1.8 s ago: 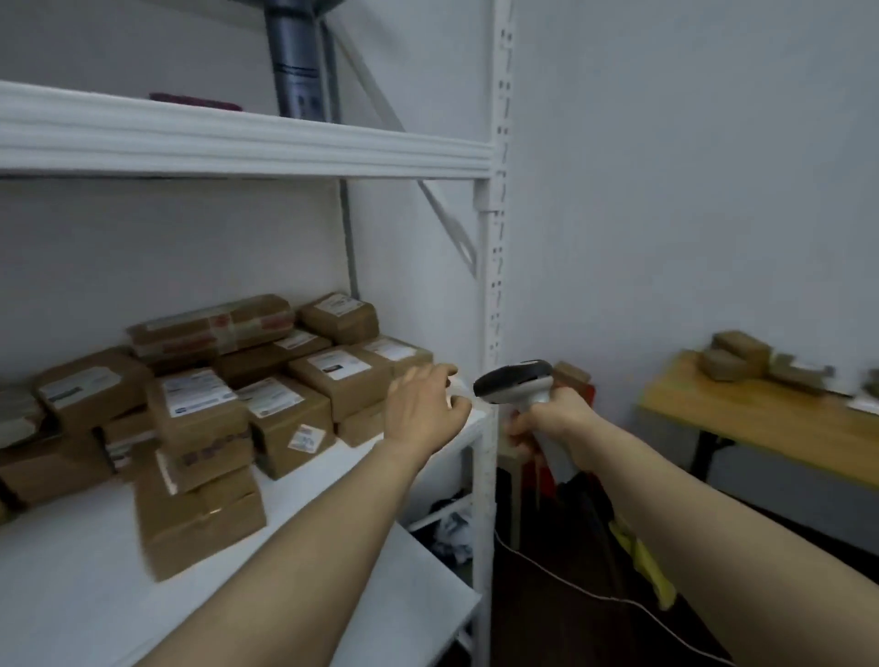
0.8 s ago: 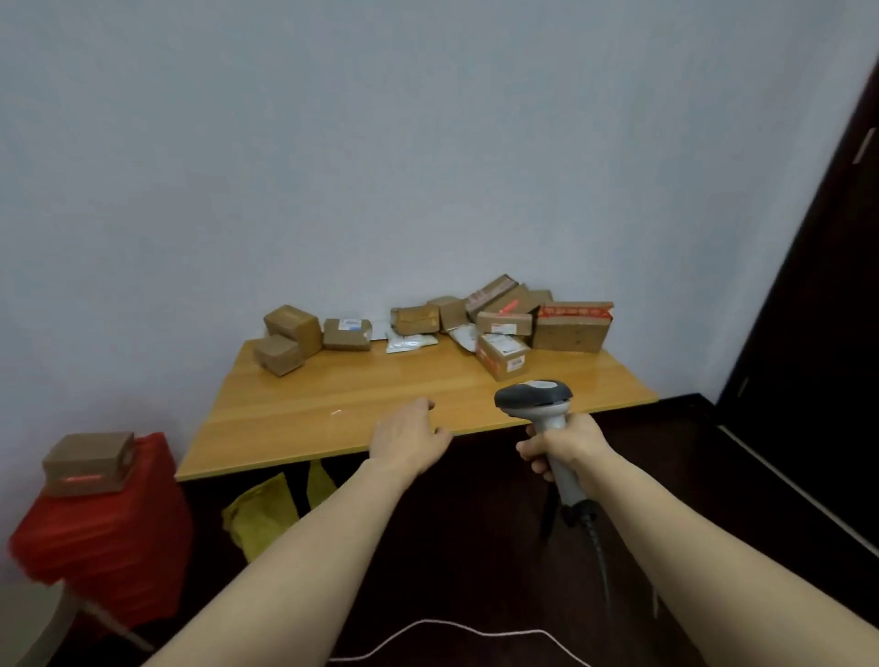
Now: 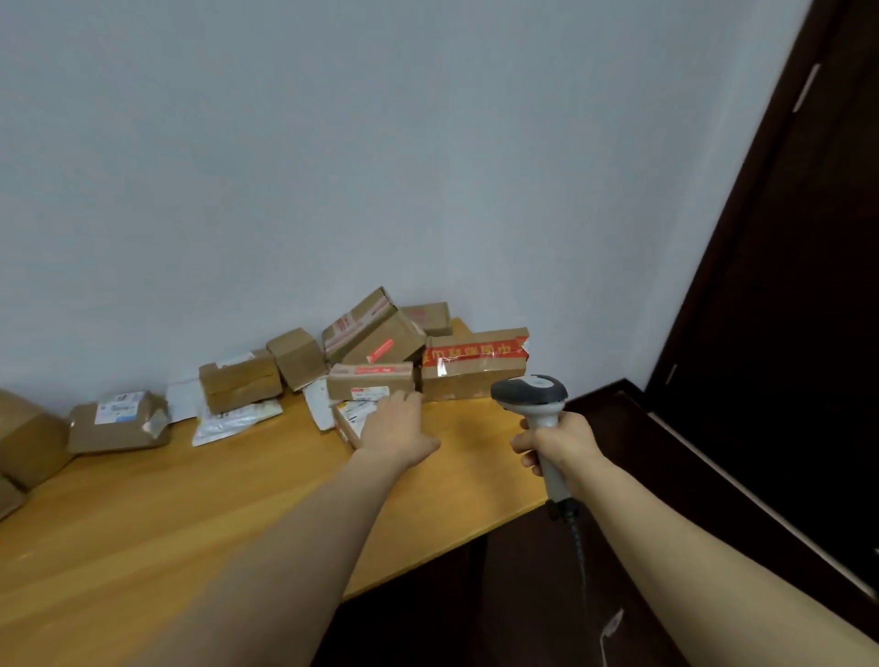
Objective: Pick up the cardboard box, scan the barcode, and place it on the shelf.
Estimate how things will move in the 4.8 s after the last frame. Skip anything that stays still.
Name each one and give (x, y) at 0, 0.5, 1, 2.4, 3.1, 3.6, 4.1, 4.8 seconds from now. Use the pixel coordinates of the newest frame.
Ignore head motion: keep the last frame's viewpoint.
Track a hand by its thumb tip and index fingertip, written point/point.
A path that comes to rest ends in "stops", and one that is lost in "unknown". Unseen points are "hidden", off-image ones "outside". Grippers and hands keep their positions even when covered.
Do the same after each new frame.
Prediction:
handheld barcode scanner: (540, 413) (537, 354) (573, 362) (314, 512) (276, 529) (164, 557) (106, 591) (72, 606)
flat cardboard box with wide red tape: (474, 364) (483, 358) (494, 370) (223, 584) (204, 616) (76, 641) outside outside
left hand: (435, 437)/(421, 396) (471, 377)/(464, 316) (485, 382)/(477, 337) outside/(182, 608) (192, 619)/(195, 646) (89, 659)/outside outside outside
right hand: (515, 450)/(522, 435) (514, 373)/(521, 367) (550, 374)/(557, 372) (292, 550)/(305, 533) (261, 565)/(271, 531) (144, 623)/(151, 603) outside/(111, 637) outside/(52, 666)

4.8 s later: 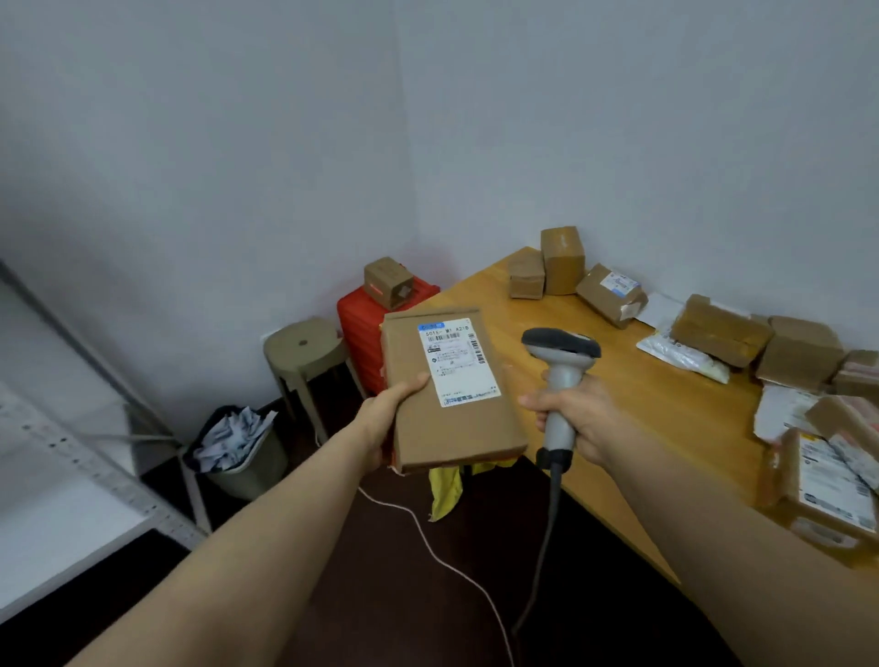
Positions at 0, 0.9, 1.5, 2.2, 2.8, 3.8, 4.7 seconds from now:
handheld barcode scanner: (563, 371) outside outside outside outside outside outside
flat cardboard box with wide red tape: (450, 388) outside outside outside outside hidden hidden
left hand: (431, 380)/(424, 397) outside outside outside outside outside (596, 512)/(623, 484)
right hand: (515, 402)/(535, 388) outside outside outside outside outside (712, 659)/outside

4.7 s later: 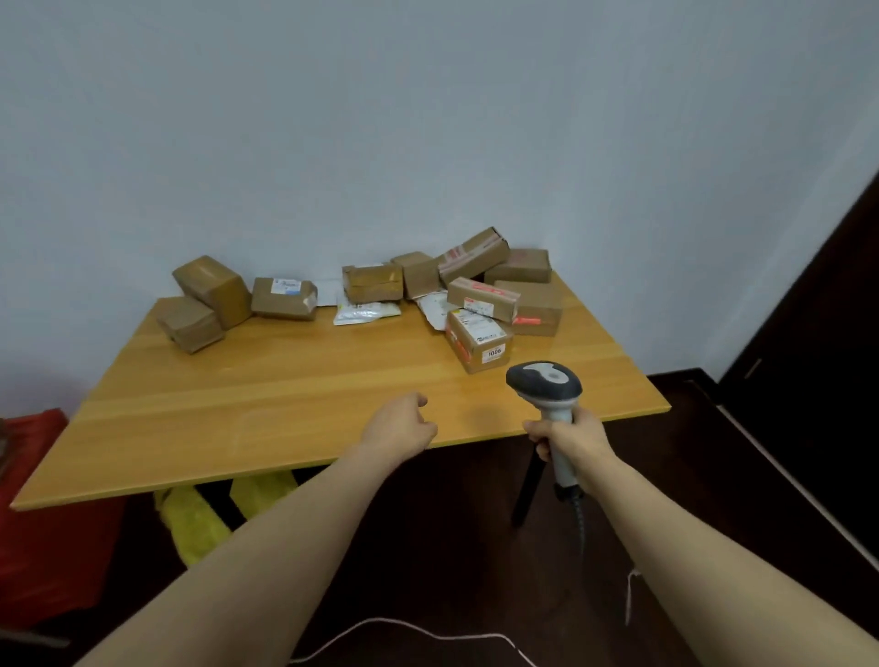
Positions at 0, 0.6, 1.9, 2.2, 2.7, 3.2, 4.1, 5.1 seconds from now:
handheld barcode scanner: (552, 403) (524, 321) (446, 334) (386, 297) (309, 306) (267, 317) (180, 379) hidden
small cardboard box labeled 1006: (478, 338) (477, 329) (382, 348) (275, 336) (169, 371) (117, 398) outside hidden
left hand: (428, 424)/(423, 397) (470, 334)/(451, 338) (414, 371)/(395, 374) (318, 366)/(276, 369) (225, 408)/(198, 396) (178, 432)/(145, 428) outside unknown
right hand: (527, 429)/(540, 425) (505, 336)/(516, 329) (434, 357)/(430, 344) (372, 331)/(378, 328) (300, 356)/(316, 341) (257, 373)/(276, 357) (158, 453)/(158, 418) unknown

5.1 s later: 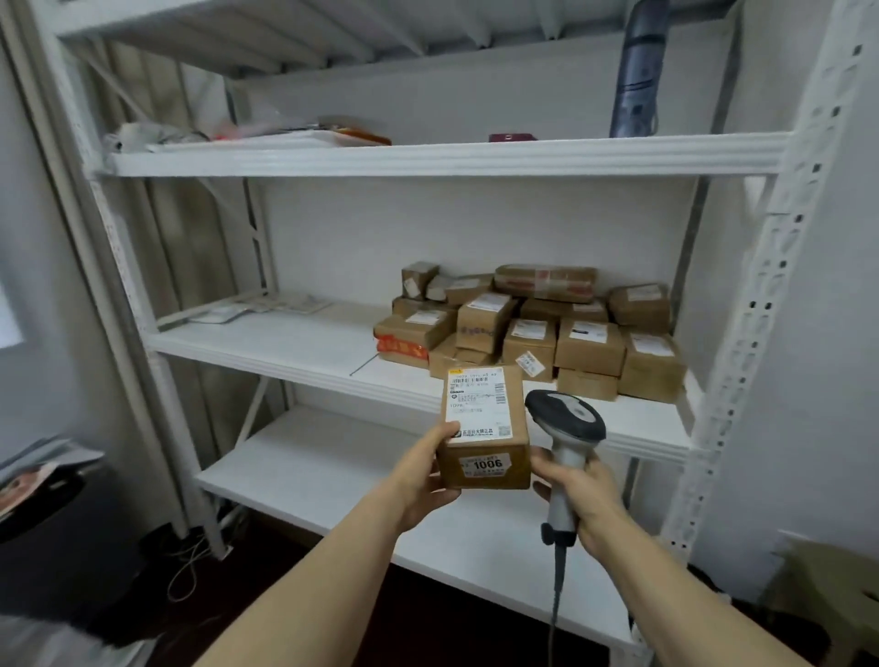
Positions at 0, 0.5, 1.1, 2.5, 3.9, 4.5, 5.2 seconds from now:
handheld barcode scanner: (567, 440) (432, 333) (398, 285) (443, 338) hidden hidden hidden
small cardboard box labeled 1006: (485, 424) (352, 323) (338, 308) (348, 302) hidden hidden hidden
left hand: (460, 427)/(466, 441) (335, 319)/(340, 334) (328, 298)/(329, 310) (432, 325)/(445, 313) unknown
right hand: (527, 460)/(544, 444) (407, 346)/(415, 343) (379, 293)/(387, 295) (424, 347)/(433, 352) unknown

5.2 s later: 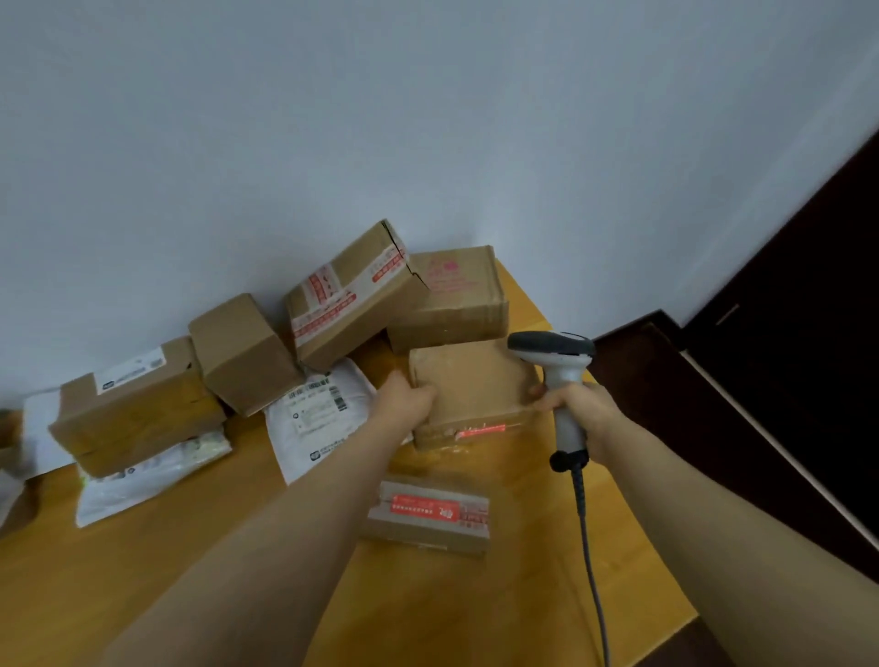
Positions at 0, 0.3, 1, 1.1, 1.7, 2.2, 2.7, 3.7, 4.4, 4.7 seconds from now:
handheld barcode scanner: (559, 369) (569, 367) (720, 540) (692, 648) hidden hidden hidden hidden hidden hidden
cardboard box with red sticker: (471, 391) (475, 391) outside outside hidden hidden hidden hidden hidden hidden
left hand: (430, 386)/(411, 375) (428, 405)/(415, 366) outside outside unknown
right hand: (534, 409)/(529, 392) (541, 412)/(535, 394) (640, 610)/(601, 579) outside unknown

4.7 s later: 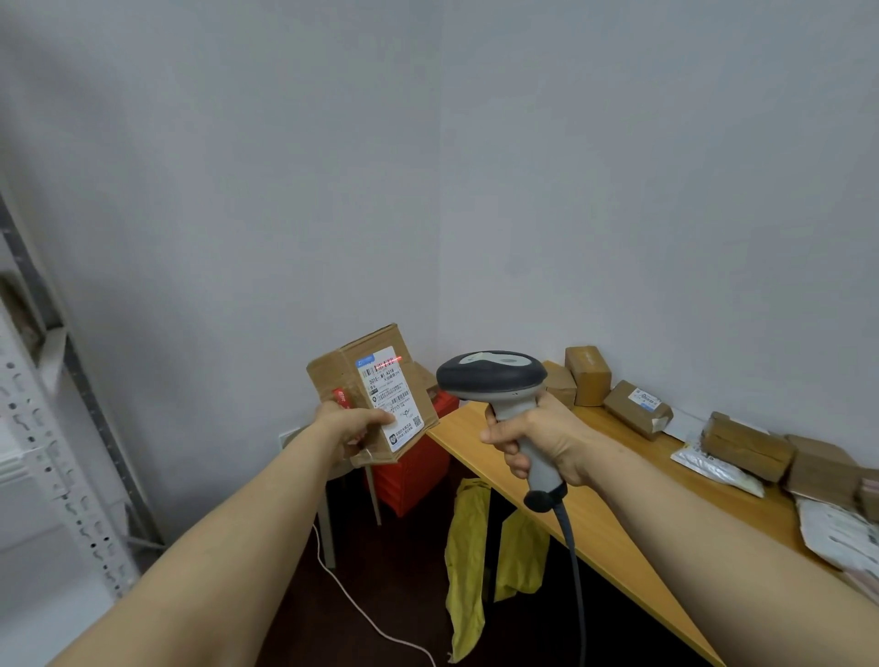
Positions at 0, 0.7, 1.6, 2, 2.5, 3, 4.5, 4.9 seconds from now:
handheld barcode scanner: (505, 393) (463, 391) outside outside outside outside outside outside
cardboard box with red sticker: (374, 393) (332, 401) outside outside outside outside hidden hidden
left hand: (393, 423)/(376, 409) (346, 426)/(330, 421) outside unknown
right hand: (475, 441)/(499, 437) (426, 434)/(431, 420) outside outside outside outside outside outside

